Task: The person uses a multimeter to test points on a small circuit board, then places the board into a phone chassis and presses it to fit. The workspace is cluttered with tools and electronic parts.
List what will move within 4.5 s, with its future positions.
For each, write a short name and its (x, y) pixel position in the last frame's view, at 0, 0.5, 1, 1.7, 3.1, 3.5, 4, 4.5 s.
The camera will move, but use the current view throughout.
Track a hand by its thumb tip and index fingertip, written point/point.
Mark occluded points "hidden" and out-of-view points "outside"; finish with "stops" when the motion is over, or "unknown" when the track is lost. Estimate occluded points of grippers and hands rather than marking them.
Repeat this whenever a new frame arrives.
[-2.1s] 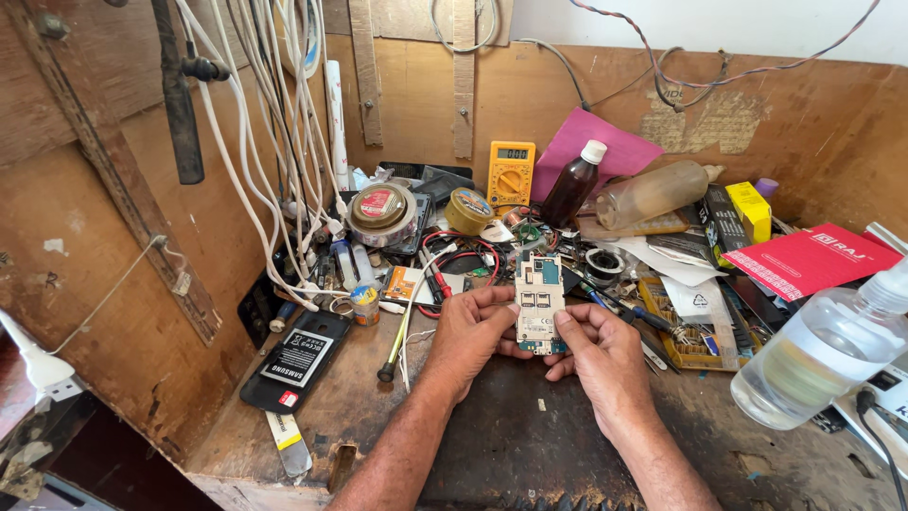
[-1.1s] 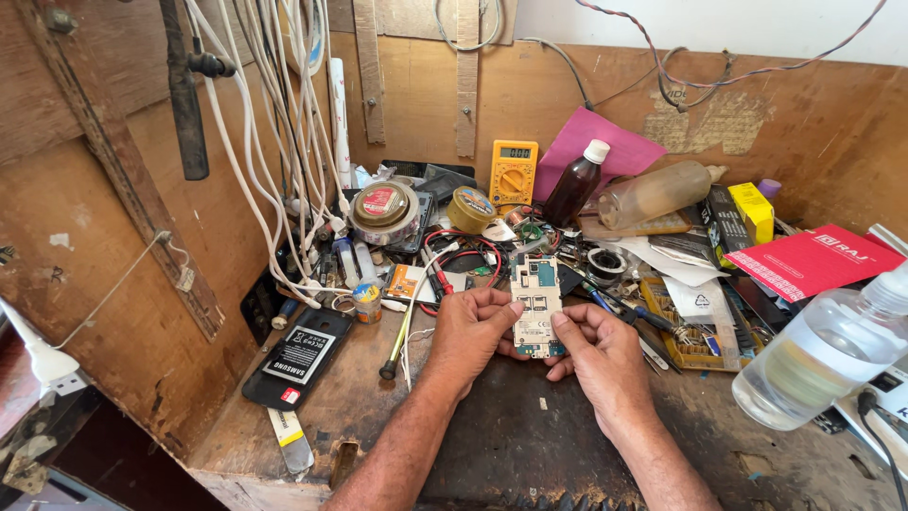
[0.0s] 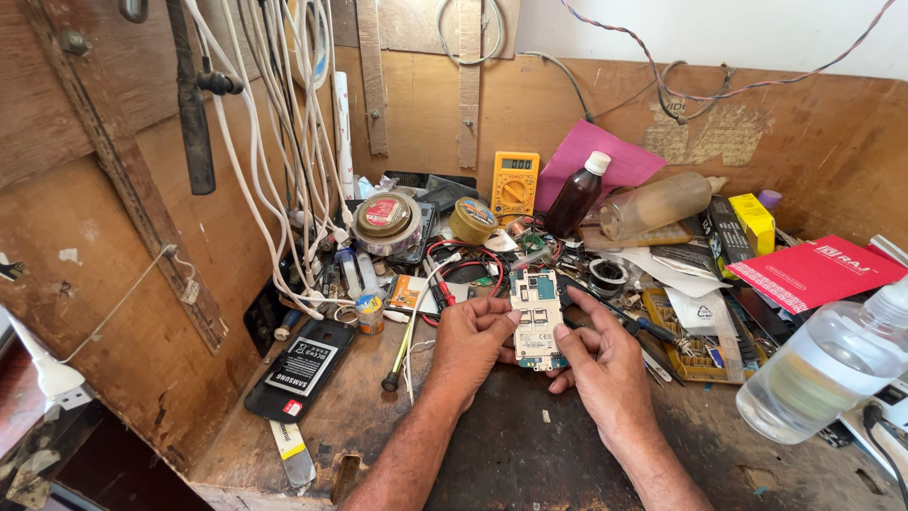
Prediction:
left hand: (518, 313)/(520, 310) (518, 315)/(519, 314) (518, 315)/(520, 315) (524, 318)/(510, 287) (521, 319)/(519, 299) (526, 324)/(516, 294) (524, 325)/(518, 292) (519, 316)/(508, 293)
right hand: (558, 329)/(568, 294) (556, 333)/(559, 298) (556, 333)/(558, 299) (558, 332)/(563, 300) (554, 336)/(557, 304) (559, 332)/(560, 307) (559, 328)/(553, 320) (562, 323)/(550, 321)

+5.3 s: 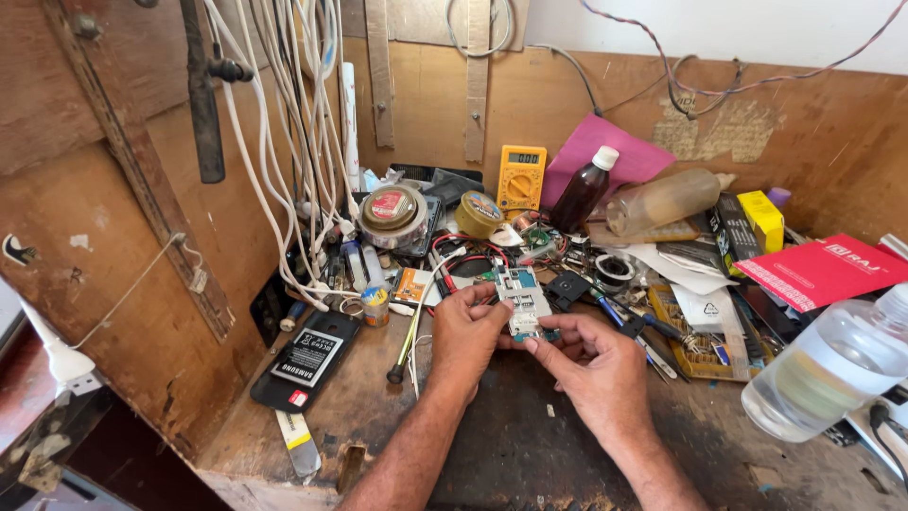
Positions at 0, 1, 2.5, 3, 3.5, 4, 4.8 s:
left hand: (507, 304)/(499, 288) (511, 302)/(505, 280) (516, 305)/(513, 287) (513, 304)/(511, 290) (527, 314)/(516, 285) (537, 341)/(523, 289) (534, 343)/(529, 298)
right hand: (533, 345)/(539, 326) (561, 327)/(550, 326) (548, 343)/(550, 327) (557, 333)/(551, 323) stops

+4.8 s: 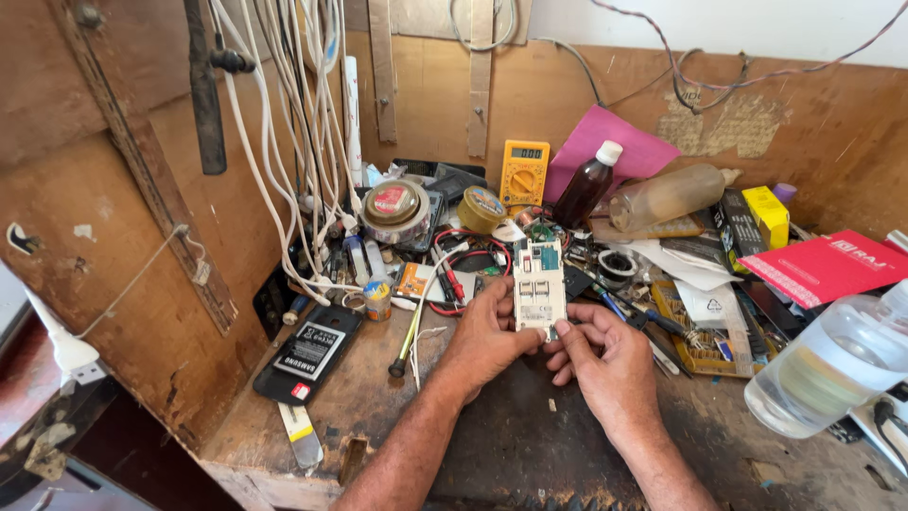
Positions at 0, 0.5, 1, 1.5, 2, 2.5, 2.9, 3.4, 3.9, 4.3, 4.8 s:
teal and white phone circuit board: (539, 288) (528, 281) (510, 286) (515, 291) (515, 295) (511, 295) (509, 298) (513, 299) (513, 289) (521, 281) (533, 281)
left hand: (538, 336)/(533, 290) (548, 309)/(522, 274) (499, 283)/(526, 283) (502, 289)/(526, 280) (501, 293)/(522, 280) (510, 316)/(518, 282) (517, 317)/(521, 287) (513, 319)/(519, 284) (511, 304)/(516, 282) (518, 294)/(522, 280) (536, 308)/(532, 294)
right hand: (561, 325)/(556, 314) (549, 331)/(556, 312) (550, 330)/(554, 311) (550, 331)/(550, 319) (550, 334)/(550, 324) (548, 330)/(545, 318) (534, 346)/(513, 315) (476, 460)/(423, 440) (557, 294)/(554, 279) (548, 312)/(546, 304) (557, 313)/(553, 311)

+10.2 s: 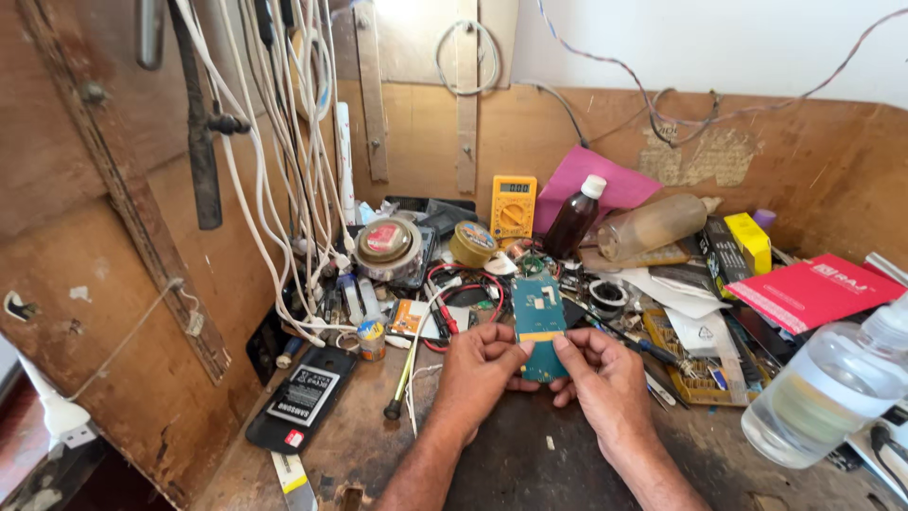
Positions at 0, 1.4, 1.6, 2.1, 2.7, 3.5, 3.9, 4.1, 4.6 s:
teal and white phone circuit board: (539, 328) (527, 346) (521, 341) (534, 341) (609, 320) (643, 319) (668, 317) (704, 309) (641, 318)
black plastic phone chassis frame: (586, 329) (586, 329) (586, 329) (586, 329) (586, 329) (587, 341) (594, 342) (577, 320) (505, 315)
left hand: (529, 342)/(531, 341) (520, 338)/(519, 324) (512, 336)/(512, 330) (519, 339)/(521, 331) (509, 321)/(519, 330) (579, 325)/(562, 299) (573, 325)/(562, 296) (561, 311)/(543, 272) (513, 309)/(491, 277)
right hand: (558, 340)/(550, 347) (550, 348)/(544, 354) (549, 348)/(546, 346) (511, 372)/(551, 327) (592, 345)/(619, 312) (628, 335)/(652, 318) (646, 331)/(679, 310) (670, 327)/(710, 305) (617, 337)/(652, 309)

